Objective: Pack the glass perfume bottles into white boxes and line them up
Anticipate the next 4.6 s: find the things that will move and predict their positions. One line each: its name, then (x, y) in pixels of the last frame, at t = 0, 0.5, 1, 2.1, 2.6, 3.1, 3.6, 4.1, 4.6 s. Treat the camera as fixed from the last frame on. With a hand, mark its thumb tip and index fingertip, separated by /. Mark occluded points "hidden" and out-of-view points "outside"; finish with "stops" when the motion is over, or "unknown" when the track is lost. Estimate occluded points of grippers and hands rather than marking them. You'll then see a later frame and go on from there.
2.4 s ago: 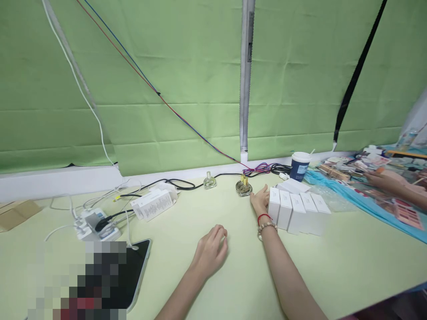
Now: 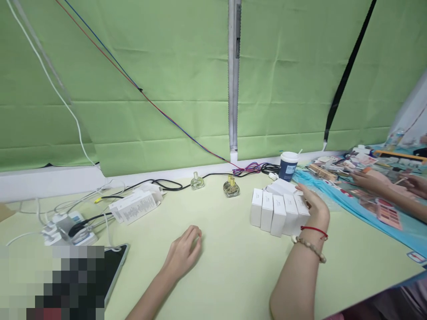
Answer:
plain white inner box liner: (283, 188) (281, 187) (287, 176) (188, 210) (176, 216) (193, 228) (190, 233) (192, 235) (201, 239)
left hand: (197, 240)/(200, 240) (196, 239)/(199, 239) (195, 244)/(201, 244) (170, 221)/(204, 227) (169, 221)/(180, 214) (163, 219)/(186, 215) (158, 221)/(183, 218) (166, 220)/(187, 221) unknown
right hand: (297, 185)/(294, 189) (297, 189)/(287, 195) (303, 178)/(295, 181) (193, 208)/(188, 212) (189, 221)/(183, 224) unknown

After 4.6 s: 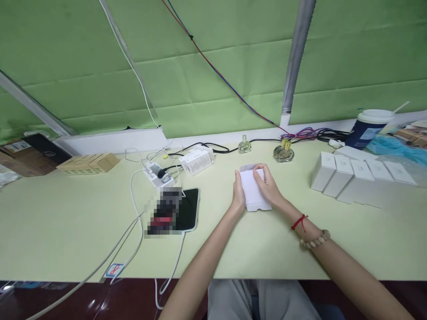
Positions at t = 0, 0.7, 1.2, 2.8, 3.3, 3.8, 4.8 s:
right hand: (255, 172)/(254, 169) (260, 168)/(255, 178) (251, 176)/(252, 179) unknown

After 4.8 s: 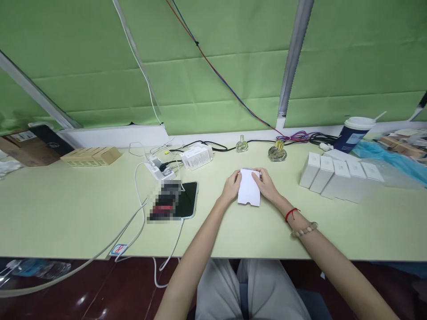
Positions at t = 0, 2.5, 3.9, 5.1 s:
plain white inner box liner: (249, 187) (250, 174) (245, 171) (243, 173)
left hand: (241, 173)/(245, 171) (242, 171)/(249, 176) (233, 166)/(245, 167) (223, 168)/(241, 166)
right hand: (254, 174)/(253, 172) (240, 185)/(251, 167) (241, 184)/(251, 168) (243, 186)/(251, 169)

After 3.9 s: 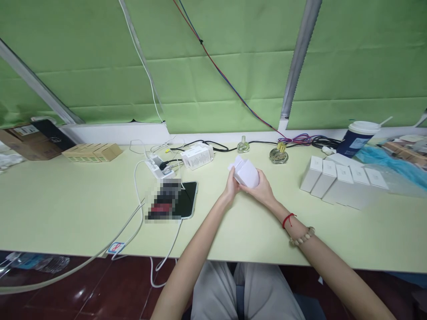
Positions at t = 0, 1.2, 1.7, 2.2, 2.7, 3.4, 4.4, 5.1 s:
plain white inner box liner: (246, 172) (243, 174) (245, 177) (239, 178) (239, 176) (246, 170) (258, 168) (247, 140)
white printed perfume box: (197, 156) (197, 156) (197, 156) (196, 155) (197, 155) (214, 157) (231, 170) (236, 177)
left hand: (234, 167)/(246, 168) (224, 169)/(241, 168) (214, 174)/(203, 166) (210, 165)/(204, 152) (212, 163)/(206, 148) (217, 162)/(215, 153) (228, 173)/(223, 161) (232, 178)/(231, 165)
right hand: (242, 186)/(252, 169) (244, 187)/(251, 171) (248, 190)/(252, 171) (248, 191)/(247, 170) (243, 190)/(246, 170) (244, 180)/(254, 165) (248, 176)/(262, 164) (235, 148)/(252, 137)

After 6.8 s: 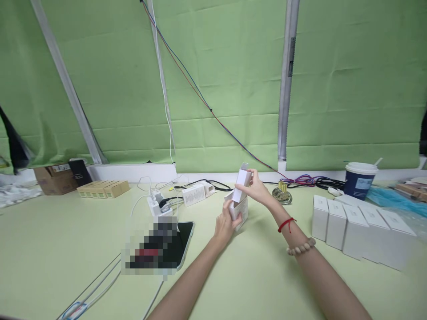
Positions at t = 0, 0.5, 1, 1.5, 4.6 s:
plain white inner box liner: (242, 186) (240, 186) (231, 196) hidden hidden
white printed perfume box: (239, 212) (241, 213) (236, 210) (235, 210) (222, 219)
left hand: (238, 214)/(232, 201) (239, 213)/(232, 206) (233, 208)/(226, 199) (223, 203)/(225, 198) (217, 205)/(228, 206)
right hand: (238, 186)/(245, 173) (234, 191)/(243, 177) (235, 188)/(234, 193) (236, 206)/(231, 195) (274, 195)/(279, 183)

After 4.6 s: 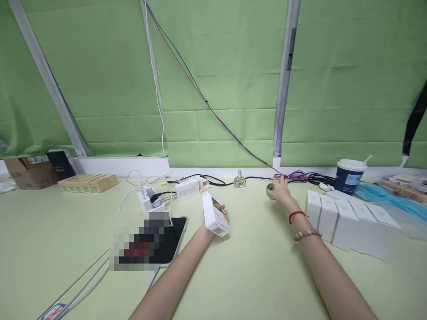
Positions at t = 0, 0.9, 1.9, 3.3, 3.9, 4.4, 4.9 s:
white printed perfume box: (216, 214) (216, 215) (218, 214) (220, 215) (222, 215) (229, 214) hidden
round glass perfume bottle with gold sprayer: (274, 191) (267, 198) (259, 202) (262, 203) (261, 203) (264, 203) (256, 182)
left hand: (211, 201)/(223, 201) (214, 202)/(223, 209) (215, 203)/(224, 209) (217, 199)/(226, 209) stops
right hand: (268, 191)/(273, 179) (262, 187)/(263, 185) (257, 191)/(254, 187) (255, 196)/(260, 192) (256, 195)/(263, 193) (261, 201)/(260, 191) (252, 180)/(253, 172)

